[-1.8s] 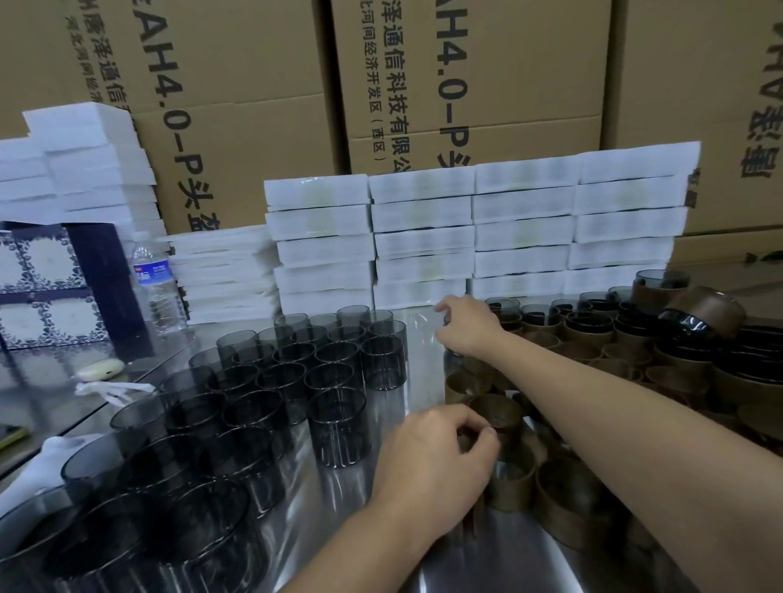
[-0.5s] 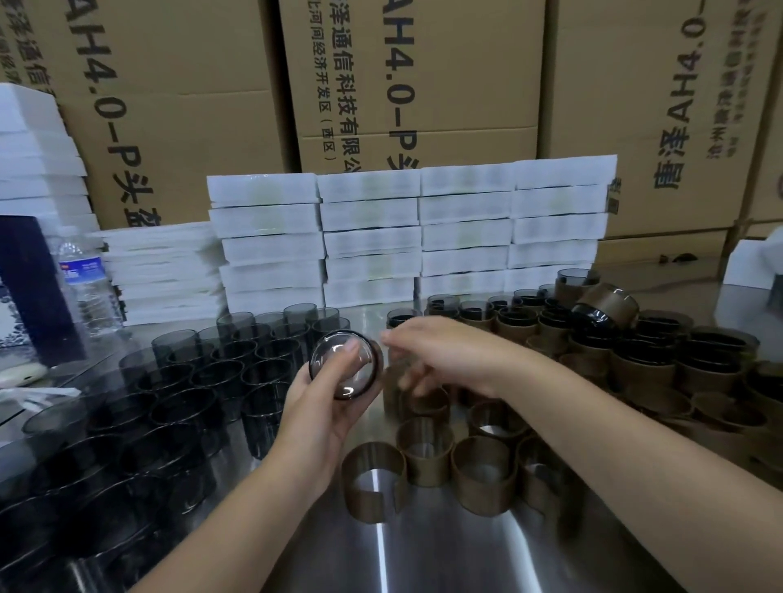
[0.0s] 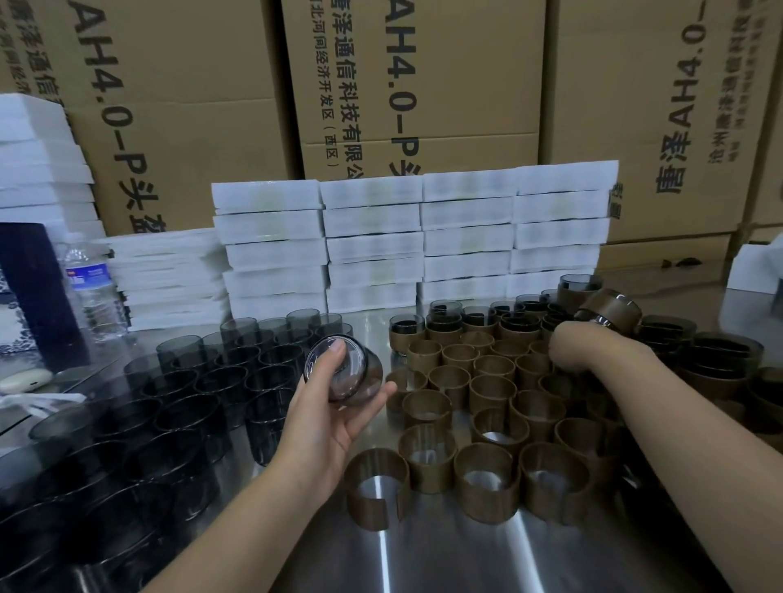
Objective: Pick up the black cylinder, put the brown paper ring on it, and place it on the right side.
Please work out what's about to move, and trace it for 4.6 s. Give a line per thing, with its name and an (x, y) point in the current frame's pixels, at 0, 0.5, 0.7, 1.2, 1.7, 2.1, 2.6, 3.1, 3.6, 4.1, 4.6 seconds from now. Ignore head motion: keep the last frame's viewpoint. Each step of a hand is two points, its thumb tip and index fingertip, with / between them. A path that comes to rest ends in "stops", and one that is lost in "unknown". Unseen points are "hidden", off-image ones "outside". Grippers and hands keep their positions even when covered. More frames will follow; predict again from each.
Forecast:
smoky black glass cylinder: (346, 372) (349, 372) (346, 373) (356, 372) (348, 378) (360, 371) (368, 368) (379, 363) (378, 374) stops
brown paper ring: hidden hidden (530, 363) (394, 311) (372, 361) (373, 358) (378, 363) (382, 361) (380, 372) (385, 386) (381, 380)
left hand: (349, 346)/(359, 349) (354, 350)/(367, 351) (351, 349)/(362, 352) (357, 349)/(367, 344) (337, 325)/(371, 342) (370, 366)/(358, 338) (384, 387)/(370, 334) (363, 347)/(384, 340) (348, 334)/(400, 353) (340, 336)/(400, 357) (339, 332)/(401, 351)
right hand: (553, 353)/(559, 356) (528, 358)/(532, 362) (537, 339)/(539, 345) (402, 333)/(393, 330) (381, 387)/(376, 385) (382, 375)/(394, 312) (404, 363)/(403, 331) (408, 326)/(391, 344) (414, 334)/(386, 357) (409, 333)/(393, 362) (401, 336)/(392, 356)

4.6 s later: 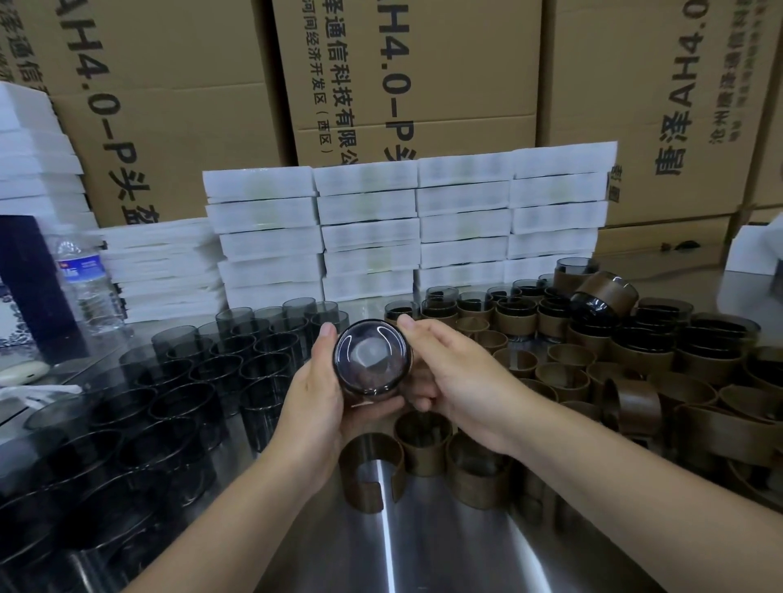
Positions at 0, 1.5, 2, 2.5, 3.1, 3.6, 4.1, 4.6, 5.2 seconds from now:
smoky black glass cylinder: (372, 359) hidden (528, 330) stops
brown paper ring: (373, 364) hidden (529, 341) stops
smoky black glass cylinder: (262, 411) (262, 411) (256, 419) (318, 315) (327, 344) (344, 355) (342, 355) (347, 365) (366, 369)
brown paper ring: hidden hidden hidden hidden hidden hidden (469, 351) (431, 306) (376, 346)
left hand: (331, 317)/(394, 336) (381, 383)/(394, 386) unknown
right hand: (393, 321)/(385, 341) (377, 316)/(383, 298) (270, 404)/(273, 389) (350, 295)/(339, 314) (371, 332)/(368, 348) (466, 328)/(471, 326) (459, 322)/(465, 333) (428, 276)/(434, 318) (373, 384)/(377, 366)

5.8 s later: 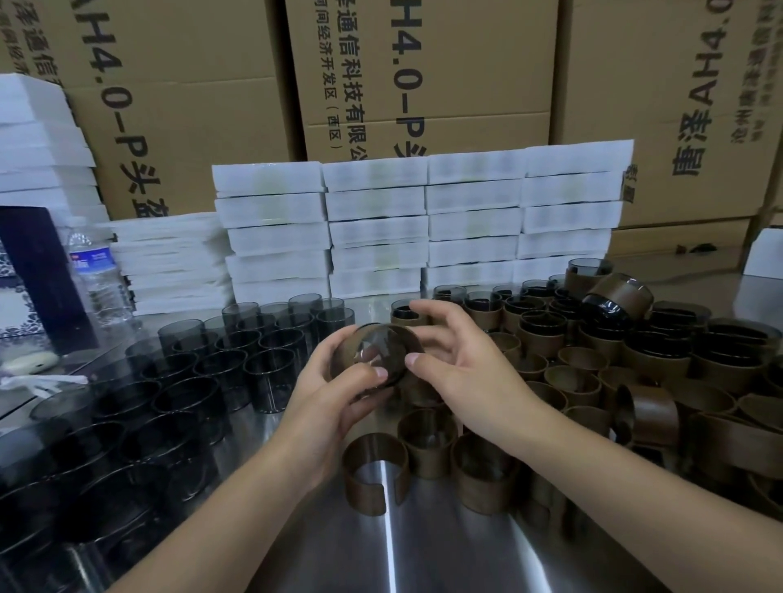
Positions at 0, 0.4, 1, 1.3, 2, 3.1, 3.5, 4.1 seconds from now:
smoky black glass cylinder: (368, 359) (380, 358) (384, 362) (386, 365) (394, 357) (453, 326) (461, 323) (461, 323)
brown paper ring: (380, 352) (382, 353) (386, 368) (388, 376) (400, 346) (452, 338) (463, 334) (463, 334)
smoky black glass cylinder: (272, 379) (272, 379) (272, 379) (272, 379) (272, 379) (272, 379) (269, 379) (309, 321)
left hand: (383, 379)/(375, 331) (380, 353)/(393, 334) (357, 321)/(405, 339) (345, 321)/(397, 348) (346, 326)/(382, 337) (381, 378)/(393, 387) unknown
right hand: (403, 355)/(403, 304) (394, 328)/(394, 327) (407, 323)/(387, 350) (415, 321)/(396, 349) (406, 331)/(398, 299) (453, 315)/(445, 311) (275, 395)/(263, 358) (312, 316)/(321, 314)

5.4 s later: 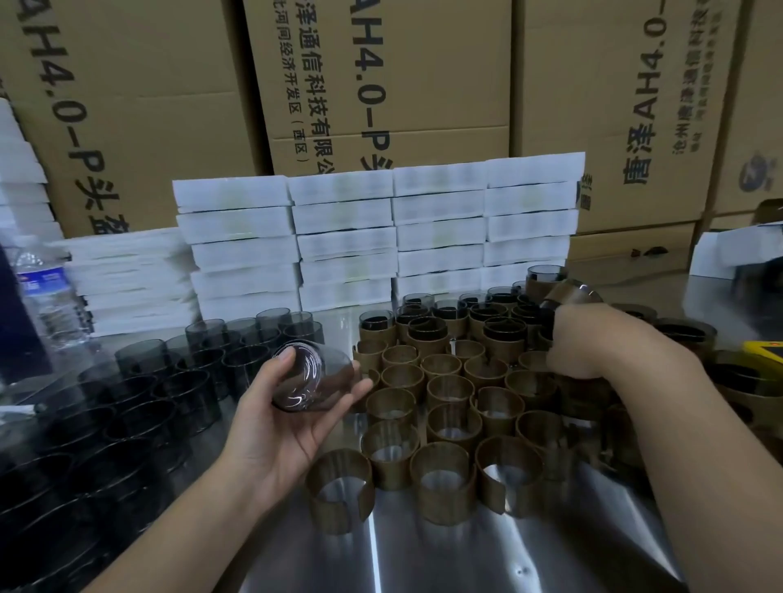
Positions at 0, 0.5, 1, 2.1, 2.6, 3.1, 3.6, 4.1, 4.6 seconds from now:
smoky black glass cylinder: (313, 377) (323, 375) (352, 375) (346, 377) (354, 381) (346, 393) (339, 398) (371, 394) (454, 295)
brown paper ring: (584, 391) (385, 351) (383, 369) (350, 370) (358, 393) (350, 397) (344, 401) (381, 385) (461, 313)
left hand: (300, 350)/(343, 354) (301, 339)/(338, 349) (358, 387)/(354, 345) (342, 369)/(358, 351) (323, 347)/(374, 355) (317, 347)/(372, 372) (315, 361)/(348, 379) (324, 366)/(346, 359) (269, 364)/(309, 368)
right hand: (554, 356)/(565, 361) (398, 323)/(396, 329) (362, 349)/(365, 344) (364, 337)/(353, 361) (374, 321)/(343, 362) (362, 334)/(348, 368) (359, 338)/(360, 407) (370, 354)/(372, 377) (456, 300)/(459, 301)

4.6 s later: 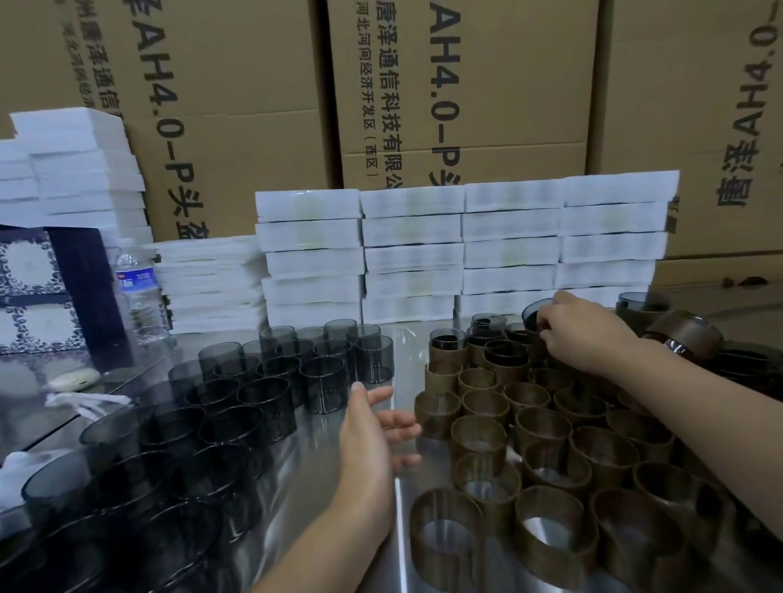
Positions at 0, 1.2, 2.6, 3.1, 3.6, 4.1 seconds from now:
smoky black glass cylinder: (543, 320) hidden hidden (564, 367) stops
brown paper ring: (547, 340) hidden hidden (558, 380) stops
smoky black glass cylinder: (324, 384) (324, 384) (375, 394) (384, 398) (380, 400) (396, 404)
left hand: (354, 379)/(393, 387) (406, 414)/(428, 421) (373, 362)/(396, 371) (384, 367)/(413, 380) (395, 374)/(404, 382) (412, 384)/(419, 381)
right hand: (543, 325)/(544, 326) (368, 377)/(333, 342) (483, 363)/(474, 347) (513, 383)/(536, 396) (523, 370)/(534, 385) (491, 328)/(485, 296)

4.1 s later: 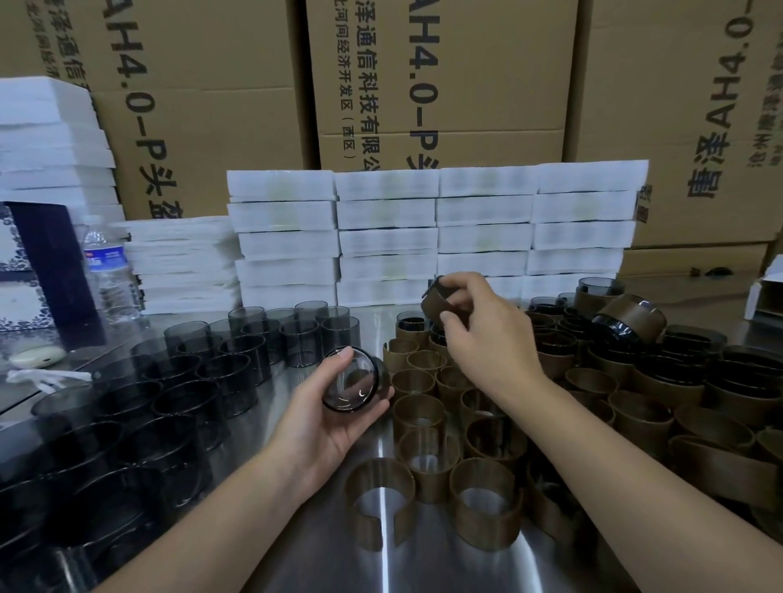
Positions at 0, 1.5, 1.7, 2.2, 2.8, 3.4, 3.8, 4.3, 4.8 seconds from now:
smoky black glass cylinder: (354, 380) (357, 368) (357, 368) (362, 369) (376, 373) (376, 373) (378, 371) (373, 366) (457, 330)
brown paper ring: (443, 304) (375, 360) (369, 358) (373, 355) (377, 362) (378, 367) (379, 372) (377, 373) (460, 344)
left hand: (359, 357)/(371, 357) (351, 352)/(362, 351) (358, 352)/(361, 342) (360, 369)/(354, 335) (361, 356)/(382, 354) (348, 343)/(390, 352) (342, 344)/(386, 352) (340, 342)/(378, 347) (326, 349)/(352, 350)
right hand: (443, 306)/(438, 275) (361, 353)/(371, 315) (360, 373)/(364, 336) (380, 338)/(381, 324) (388, 317)/(376, 351) (391, 320)/(378, 360) (397, 325)/(384, 357) (389, 324)/(381, 360) (445, 323)/(455, 300)

